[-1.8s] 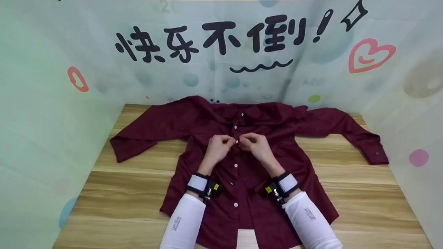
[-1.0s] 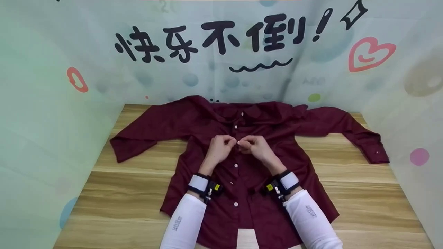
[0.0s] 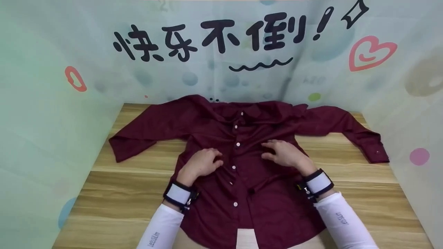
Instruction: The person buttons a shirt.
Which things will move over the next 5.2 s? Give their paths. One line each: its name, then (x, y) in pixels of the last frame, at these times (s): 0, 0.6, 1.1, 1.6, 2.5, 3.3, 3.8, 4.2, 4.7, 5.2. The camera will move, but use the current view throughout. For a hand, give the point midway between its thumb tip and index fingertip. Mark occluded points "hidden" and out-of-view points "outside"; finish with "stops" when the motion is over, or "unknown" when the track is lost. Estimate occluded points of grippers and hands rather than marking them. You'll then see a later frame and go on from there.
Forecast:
left hand: (221, 153) (223, 148) (231, 152) (233, 163) (224, 149) (233, 156) (231, 156) (231, 146) stops
right hand: (260, 144) (260, 138) (259, 152) (271, 171) (238, 147) (232, 142) (233, 148) stops

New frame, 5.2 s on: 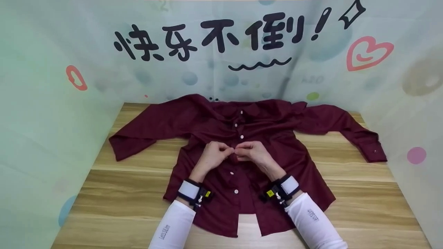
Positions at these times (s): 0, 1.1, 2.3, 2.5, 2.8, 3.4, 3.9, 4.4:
right hand: (233, 145) (238, 154) (246, 141) (247, 139) (244, 140) (240, 142) stops

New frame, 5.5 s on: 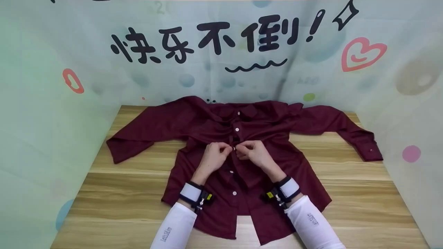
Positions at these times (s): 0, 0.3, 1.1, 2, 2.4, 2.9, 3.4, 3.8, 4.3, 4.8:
left hand: (231, 143) (232, 144) (232, 144) (231, 144) (232, 146) (224, 158) (226, 151) (223, 146) (216, 170) (205, 172)
right hand: (235, 143) (234, 146) (234, 146) (235, 145) (236, 148) (246, 154) (247, 145) unknown

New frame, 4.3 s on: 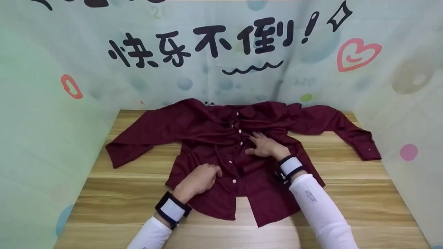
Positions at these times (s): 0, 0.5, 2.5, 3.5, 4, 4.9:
left hand: (216, 172) (204, 175) (222, 166) (221, 157) (227, 165) (227, 154)

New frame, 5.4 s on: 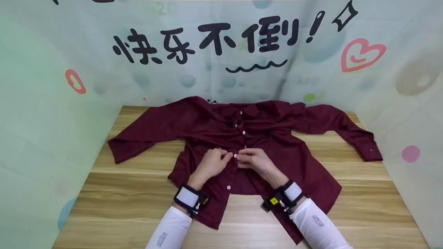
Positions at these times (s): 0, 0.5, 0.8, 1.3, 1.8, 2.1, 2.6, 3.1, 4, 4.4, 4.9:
right hand: (235, 151) (235, 152) (235, 152) (244, 164) (248, 167) (248, 164) (250, 162) (259, 154) (244, 150) (240, 150) (239, 148)

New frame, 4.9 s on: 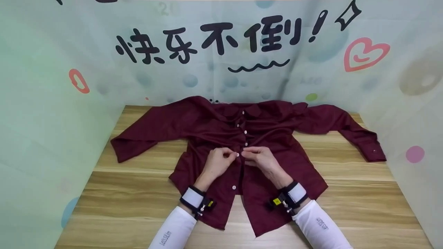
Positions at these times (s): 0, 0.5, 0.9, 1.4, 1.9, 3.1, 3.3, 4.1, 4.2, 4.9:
left hand: (235, 149) (236, 149) (235, 150) (235, 152) (236, 150) (231, 152) (226, 157) (227, 155) (231, 156) (229, 175)
right hand: (241, 147) (240, 147) (239, 148) (237, 151) (238, 149) (243, 153) (249, 154) (250, 147) (251, 147) unknown

